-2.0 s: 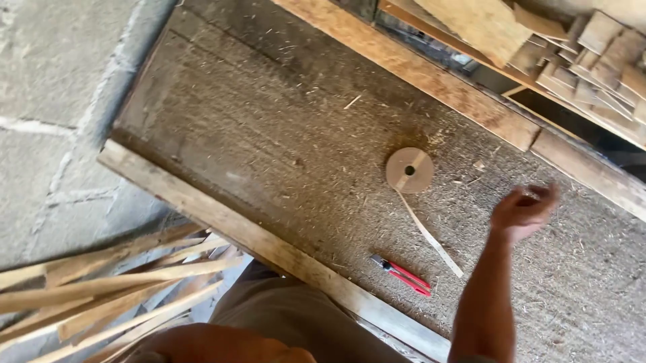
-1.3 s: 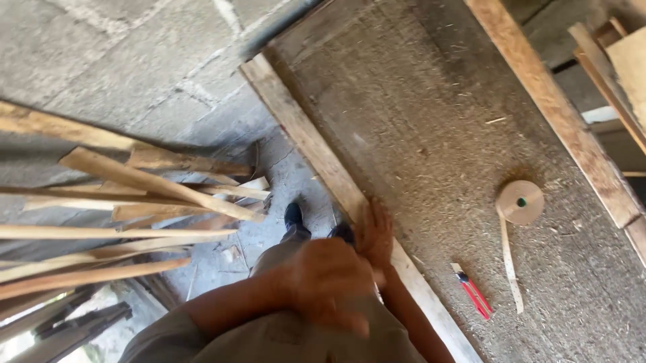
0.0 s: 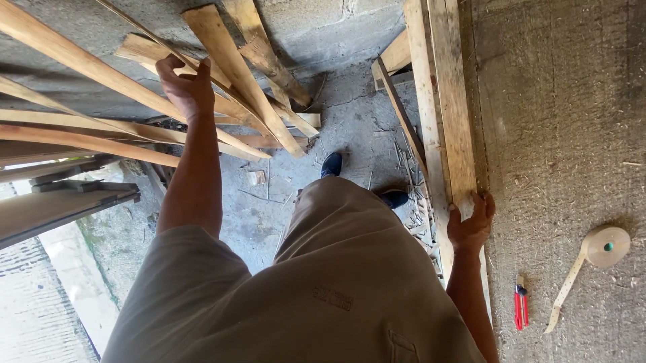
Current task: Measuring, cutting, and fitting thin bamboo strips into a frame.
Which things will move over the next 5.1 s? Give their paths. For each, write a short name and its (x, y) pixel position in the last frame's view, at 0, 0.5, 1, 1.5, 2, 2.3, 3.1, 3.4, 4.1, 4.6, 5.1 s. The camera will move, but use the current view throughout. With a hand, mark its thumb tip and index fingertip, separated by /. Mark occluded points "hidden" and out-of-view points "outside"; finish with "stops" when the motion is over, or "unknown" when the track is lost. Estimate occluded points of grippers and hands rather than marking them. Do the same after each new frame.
thin pale bamboo strip: (247, 85) (247, 85) (247, 85) (247, 85) (247, 85) (247, 85) (247, 85) (247, 85) (247, 85) (258, 90) (260, 97)
long wide dark-mottled bamboo strip: (187, 61) (181, 58) (176, 60) (168, 58) (169, 47) (166, 44) (168, 52) (177, 68) stops
left hand: (207, 60)/(180, 62) (219, 64)/(189, 67) (195, 72)/(176, 60) (196, 63)/(186, 74) (201, 59)/(177, 47) (204, 52)/(196, 43) (197, 67)/(181, 69) (217, 90)/(209, 99) (223, 38)/(195, 27) (231, 34)/(192, 39) (229, 49)/(222, 62)

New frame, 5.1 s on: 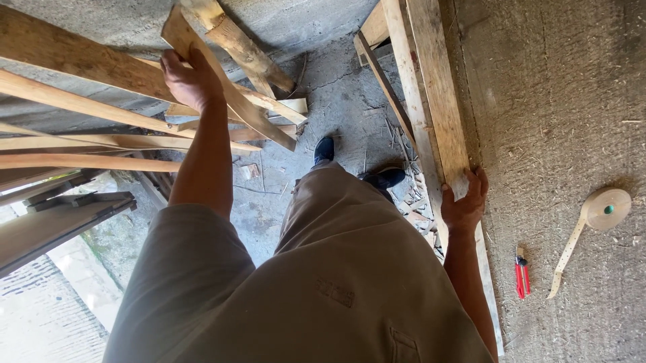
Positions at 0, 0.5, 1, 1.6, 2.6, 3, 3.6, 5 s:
thin pale bamboo strip: (230, 93) (250, 99) (293, 80) (315, 67) (431, 99) (423, 101) (415, 97) (438, 127)
left hand: (190, 43)/(184, 59) (225, 59)/(229, 53) (290, 13)/(287, 21) (316, 28)/(317, 24) (372, 114)/(372, 90) (313, 129)/(311, 111) (373, 113)/(377, 110) (393, 150)/(396, 123)
right hand: (445, 187)/(466, 171) (446, 186)/(466, 169) (446, 184)/(466, 168) (446, 183)/(468, 167) (455, 98)/(449, 97) (530, 89)/(520, 85) (510, 101)/(492, 77) (516, 105)/(544, 110)

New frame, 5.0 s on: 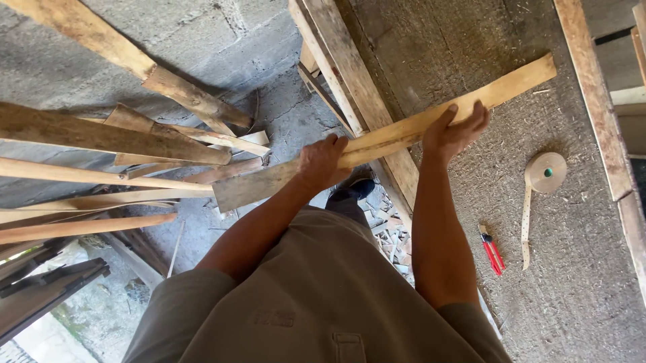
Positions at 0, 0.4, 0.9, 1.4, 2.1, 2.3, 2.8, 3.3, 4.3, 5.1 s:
thin pale bamboo strip: (389, 139) (400, 134) (405, 131) (406, 132) (414, 129) (414, 128) (413, 130) (425, 129) (422, 129) (427, 131)
left hand: (349, 168)/(345, 144) (353, 171)/(350, 144) (360, 173)/(351, 155) (357, 175)/(349, 152) (375, 165)/(367, 153) (379, 167)/(367, 155) (367, 168)/(357, 149) (392, 165)/(378, 152) (365, 174)/(360, 148) (357, 177)/(354, 148)
right hand: (455, 106)/(481, 106) (427, 89)/(448, 85) (424, 89)/(445, 83) (431, 91)/(449, 83) (447, 81)/(464, 74) (447, 82)/(462, 76) (455, 81)/(469, 77) (461, 77)/(478, 66) (458, 78)/(478, 69) (459, 79)/(483, 68)

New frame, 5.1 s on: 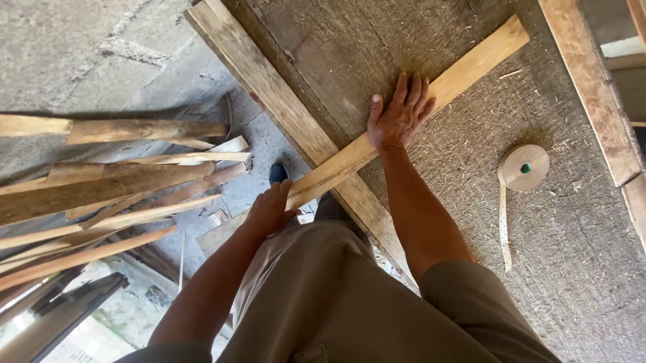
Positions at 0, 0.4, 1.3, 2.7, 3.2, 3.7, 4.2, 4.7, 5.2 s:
thin pale bamboo strip: (361, 151) (355, 155) (339, 170) (318, 154) (298, 103) (340, 54) (347, 52) (351, 58) (379, 56)
left hand: (299, 211)/(289, 181) (296, 217)/(285, 178) (198, 210)/(186, 200) (209, 260)/(185, 232) (262, 179)/(237, 162) (311, 114)/(291, 98) (305, 106)/(298, 91) (302, 146)/(307, 140) (304, 179)/(301, 169)
right hand: (379, 90)/(409, 69) (402, 98)/(417, 77) (420, 153)/(406, 153) (346, 132)/(347, 122) (423, 181)/(438, 165) (465, 269)/(480, 255) (462, 248)/(482, 236) (358, 192)/(359, 175) (331, 195)/(327, 188)

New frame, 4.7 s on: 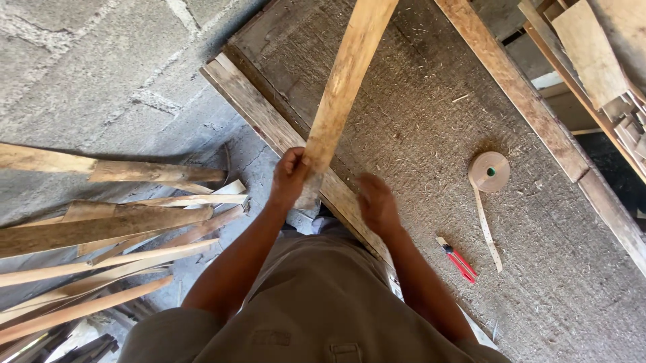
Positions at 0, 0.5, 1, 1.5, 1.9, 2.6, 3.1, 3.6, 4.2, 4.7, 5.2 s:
thin pale bamboo strip: (343, 86) (366, 80) (229, 131) (245, 196) (265, 140) (275, 77) (278, 65) (280, 64) stops
left hand: (310, 159)/(313, 155) (317, 179)/(314, 171) (324, 232)/(319, 233) (264, 194)/(273, 168) (272, 142)/(276, 123) (284, 76)/(280, 54) (289, 67)/(281, 46) (301, 77)/(282, 49) (300, 76)/(282, 48) (300, 74)/(282, 48) (303, 71)/(284, 46)
right hand: (361, 192)/(361, 178) (338, 201)/(334, 195) (382, 193)/(374, 193) (417, 133)/(406, 132) (414, 51)/(415, 20) (417, 23)/outside (416, 22)/outside (417, 21)/outside (419, 4)/outside outside outside

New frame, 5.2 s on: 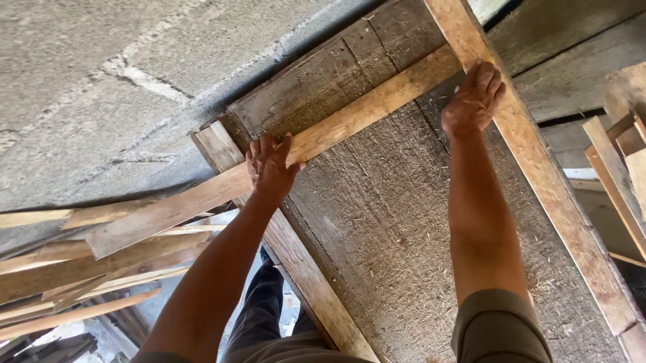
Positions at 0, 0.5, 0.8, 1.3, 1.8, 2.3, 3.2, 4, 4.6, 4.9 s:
thin pale bamboo strip: (283, 156) (284, 154) (281, 156) (285, 163) (286, 164) (285, 162) (287, 161) (281, 170) (273, 172) (274, 173)
left hand: (305, 165)/(288, 132) (298, 166)/(285, 133) (290, 181)/(261, 144) (261, 185)/(236, 163) (268, 194)/(253, 173) (266, 193)/(253, 169) (264, 192)/(254, 169) (266, 194)/(258, 173) (262, 193)/(254, 177) (271, 194)/(263, 180)
right hand: (455, 91)/(478, 61) (414, 74)/(460, 56) (414, 75)/(460, 56) (419, 72)/(467, 54) (420, 72)/(468, 53) (420, 68)/(469, 52) (427, 72)/(478, 57) (283, 276)/(290, 244) (288, 288)/(299, 254) (393, 316)/(410, 298)

